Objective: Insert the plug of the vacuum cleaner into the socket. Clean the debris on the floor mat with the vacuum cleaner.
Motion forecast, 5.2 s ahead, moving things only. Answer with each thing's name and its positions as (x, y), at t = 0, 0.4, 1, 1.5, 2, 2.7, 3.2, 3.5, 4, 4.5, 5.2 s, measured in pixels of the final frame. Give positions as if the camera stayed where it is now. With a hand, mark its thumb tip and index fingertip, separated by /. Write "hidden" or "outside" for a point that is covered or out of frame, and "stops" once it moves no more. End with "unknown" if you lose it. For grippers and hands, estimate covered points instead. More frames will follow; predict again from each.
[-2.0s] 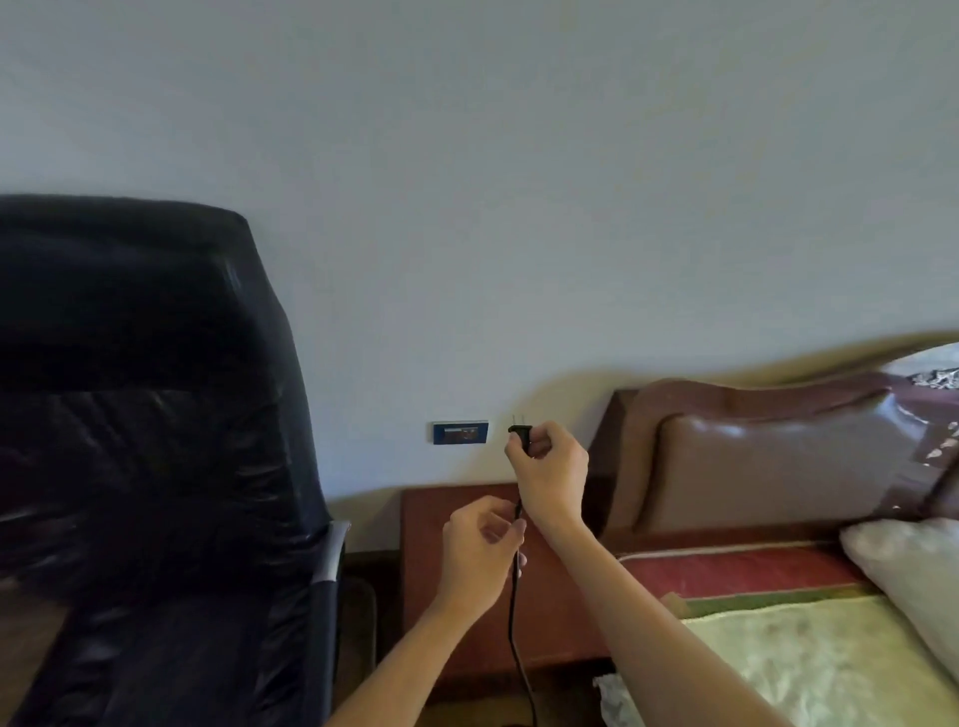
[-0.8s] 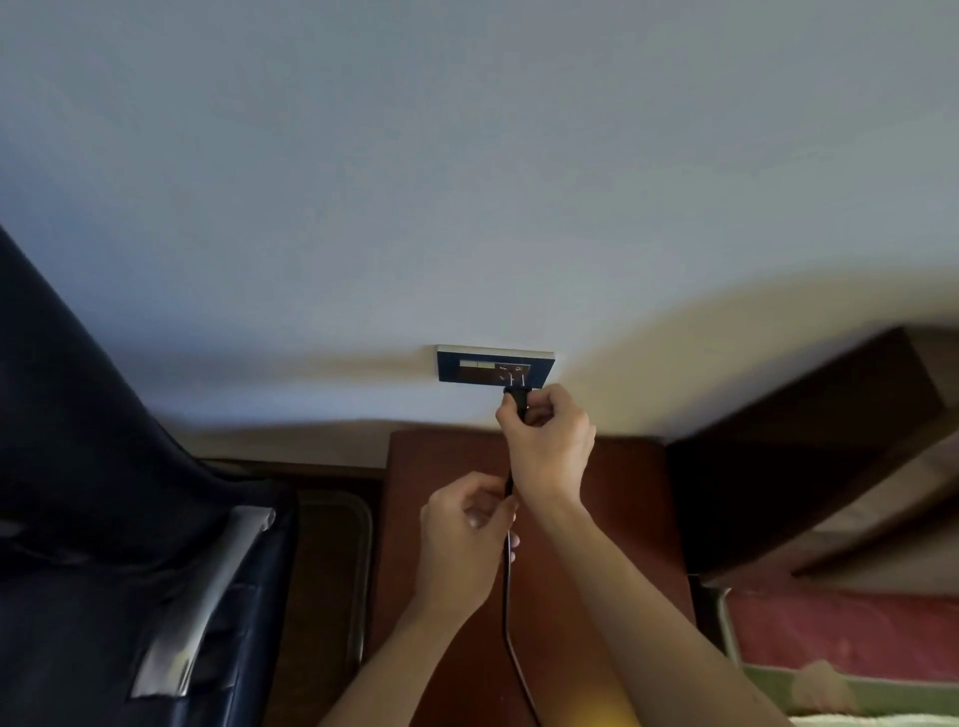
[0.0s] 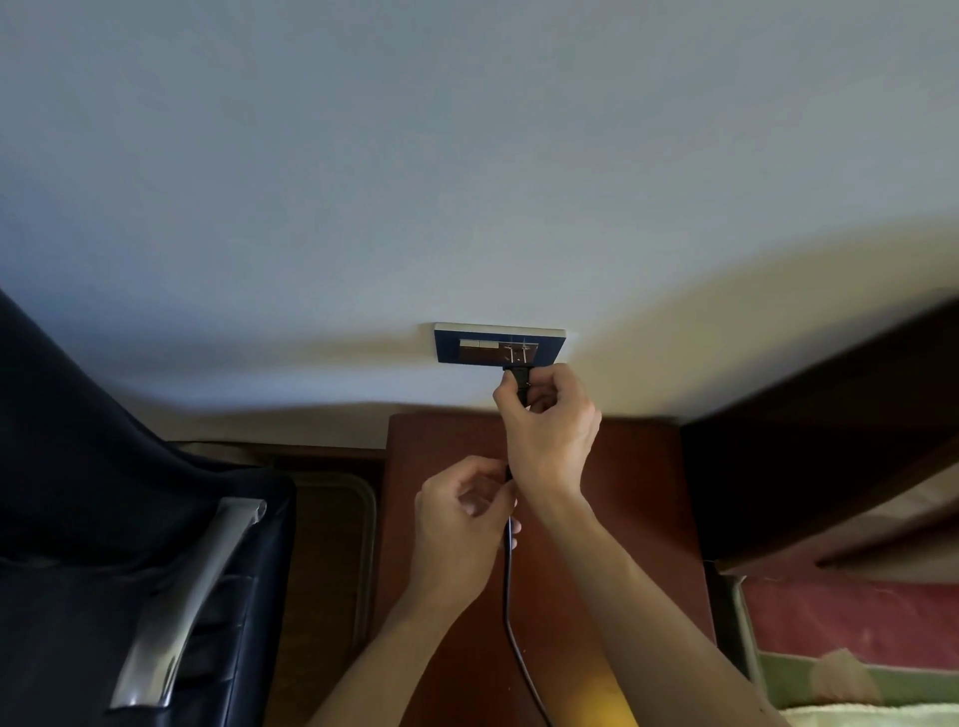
black power plug with cord: (517, 375) (517, 370) (516, 370) (514, 355) (516, 356) (516, 356) (516, 356) (516, 356) (516, 356) (516, 356) hidden
left hand: (516, 484)/(521, 475) (515, 480)/(519, 472) (509, 478)/(512, 468) (514, 463)/(515, 452) (499, 488)/(479, 443) outside unknown
right hand: (510, 376)/(520, 390) (509, 369)/(522, 388) (506, 367)/(521, 389) (507, 349)/(525, 371) (517, 404)/(529, 372) outside unknown

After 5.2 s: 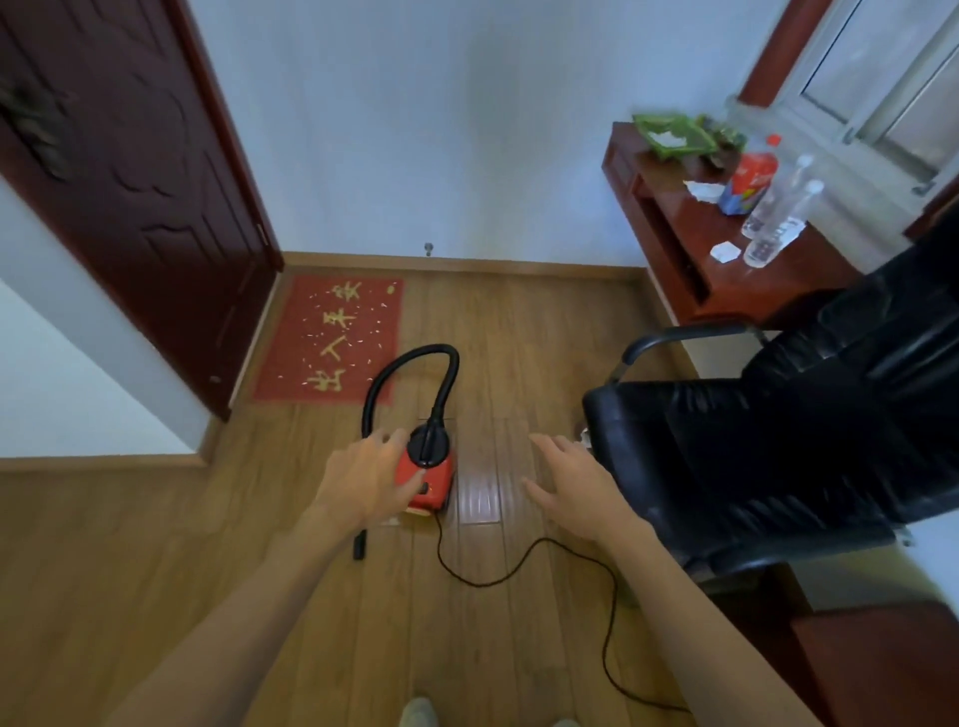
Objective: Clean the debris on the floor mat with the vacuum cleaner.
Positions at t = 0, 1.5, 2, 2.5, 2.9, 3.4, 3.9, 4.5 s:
left hand: (427, 464)/(408, 431) (310, 339)/(292, 327) (252, 329)/(240, 322) (240, 332)/(236, 326) (277, 366)/(270, 365) (313, 382)/(306, 380) (333, 352)/(332, 348) (325, 335)/(332, 332)
right hand: (521, 474)/(529, 427) (378, 343)/(381, 323) (321, 329)/(327, 309) (317, 332)/(326, 316) (338, 356)/(344, 340) (359, 379)/(366, 370) (366, 369)/(378, 361) (348, 353)/(368, 353)

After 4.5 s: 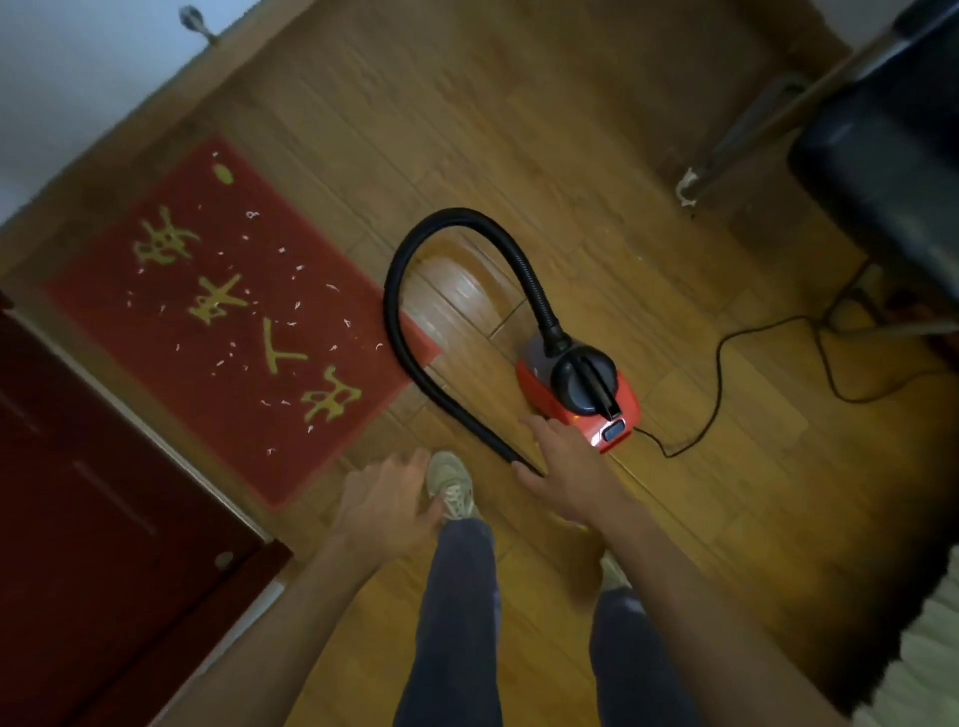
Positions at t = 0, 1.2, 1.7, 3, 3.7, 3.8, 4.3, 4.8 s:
black vacuum wand with hose: (506, 451) (506, 451) (506, 451) (506, 451) (522, 474) (528, 480) (590, 530) (703, 440)
left hand: (447, 480)/(430, 450) (560, 582)/(551, 534) (516, 496)/(513, 454) (460, 429)/(473, 414) (453, 414)/(470, 404) (459, 424)/(474, 412) (492, 474)/(498, 457) (530, 465)/(521, 445)
right hand: (515, 463)/(520, 416) (629, 656)/(644, 609) (565, 579)/(590, 544) (507, 456)/(505, 465) (507, 442)/(501, 457) (514, 449)/(509, 465) (571, 493)/(569, 511) (618, 447)/(656, 440)

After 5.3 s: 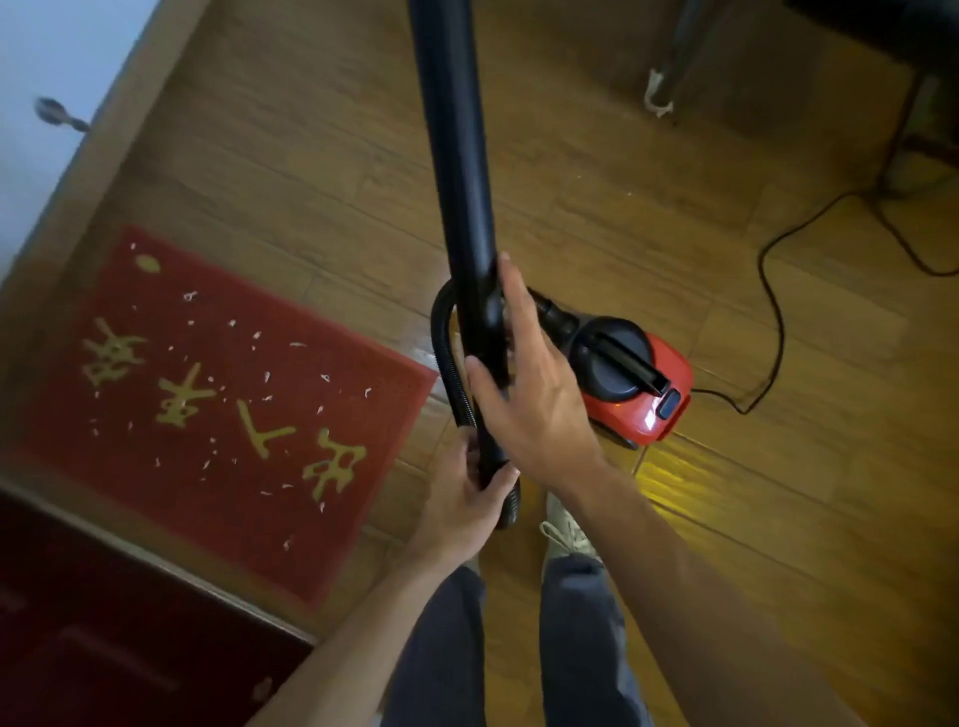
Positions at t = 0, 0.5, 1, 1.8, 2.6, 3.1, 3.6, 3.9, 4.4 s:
black vacuum wand with hose: (465, 202) (311, 332) (344, 442) (388, 471) (432, 450) (443, 440) (451, 433) stops
left hand: (519, 459)/(513, 432) (497, 476)/(490, 466) (489, 506)/(495, 514) (490, 510)/(499, 517) (505, 487)/(513, 496) (511, 475)/(516, 483) (523, 470)/(526, 477) stops
right hand: (471, 357)/(510, 253) (391, 420)/(376, 355) (405, 487)/(381, 442) (428, 489)/(416, 461) (667, 390)/(688, 400) (660, 387)/(668, 398) (652, 387)/(669, 389) (644, 388)/(653, 390) (644, 382)/(650, 383)

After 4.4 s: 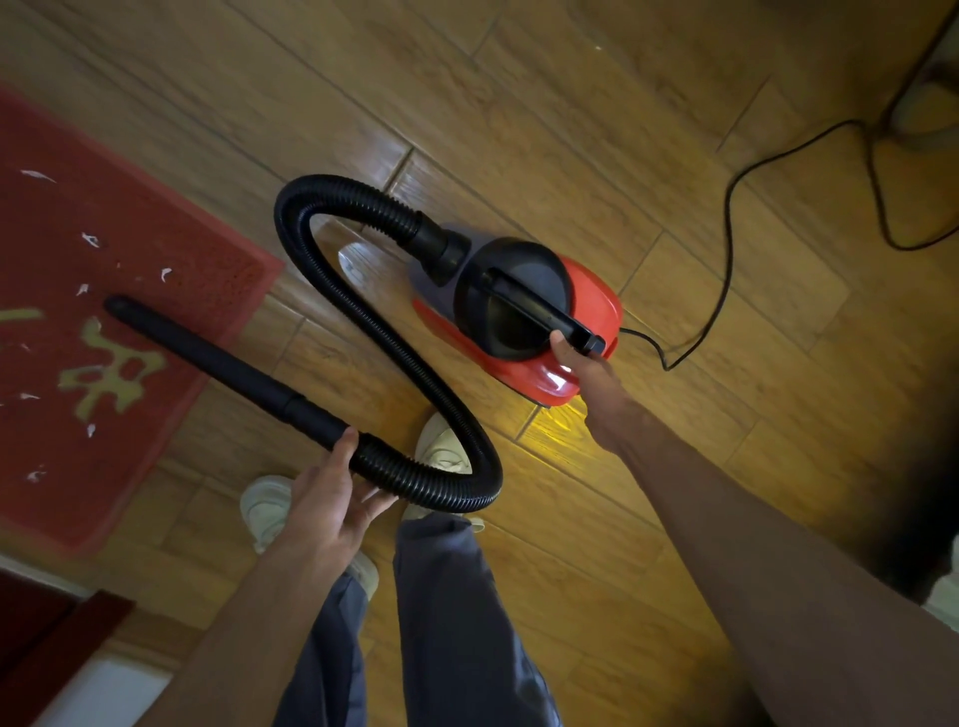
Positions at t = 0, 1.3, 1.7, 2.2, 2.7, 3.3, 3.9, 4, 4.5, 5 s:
black vacuum wand with hose: (225, 367) (185, 368) (168, 379) (126, 393) (165, 395) (105, 426) (78, 455) (82, 455) (94, 438) (88, 428)
left hand: (361, 430)/(368, 440) (346, 437)/(361, 442) (327, 461)/(343, 463) (279, 489)/(272, 490) (306, 508)/(302, 510) (230, 530)/(231, 529) (192, 569)/(159, 557) (197, 566)/(159, 553) (218, 531)/(170, 521) (218, 523)/(169, 510)
right hand: (555, 325)/(564, 324) (298, 400)/(311, 392) (233, 422)/(245, 394) (188, 438)/(185, 393) (230, 442)/(226, 410) (159, 469)/(167, 429) (149, 484)/(139, 440) (145, 484)/(143, 437) (157, 460)/(150, 424) (152, 453)/(141, 423)

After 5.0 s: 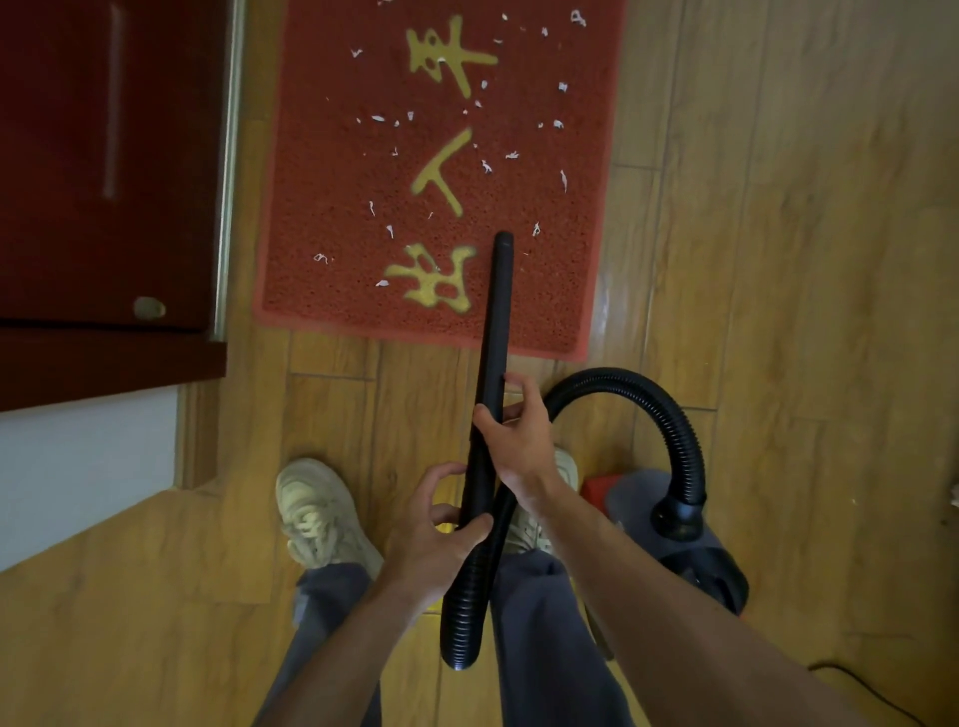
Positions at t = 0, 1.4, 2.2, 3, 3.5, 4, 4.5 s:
black vacuum wand with hose: (491, 364) (432, 377) (394, 418) (367, 430) (321, 407) (319, 397) (350, 367)
left hand: (493, 517)/(478, 469) (442, 536)/(428, 489) (418, 573)/(401, 527) (402, 592)/(383, 543) (375, 557)/(348, 517) (366, 542)/(343, 503) (384, 520)/(361, 479)
right hand: (477, 405)/(493, 383) (426, 424)/(444, 394) (397, 460)/(412, 425) (375, 476)/(390, 435) (338, 452)/(348, 409) (336, 442)/(346, 403) (360, 416)/(375, 379)

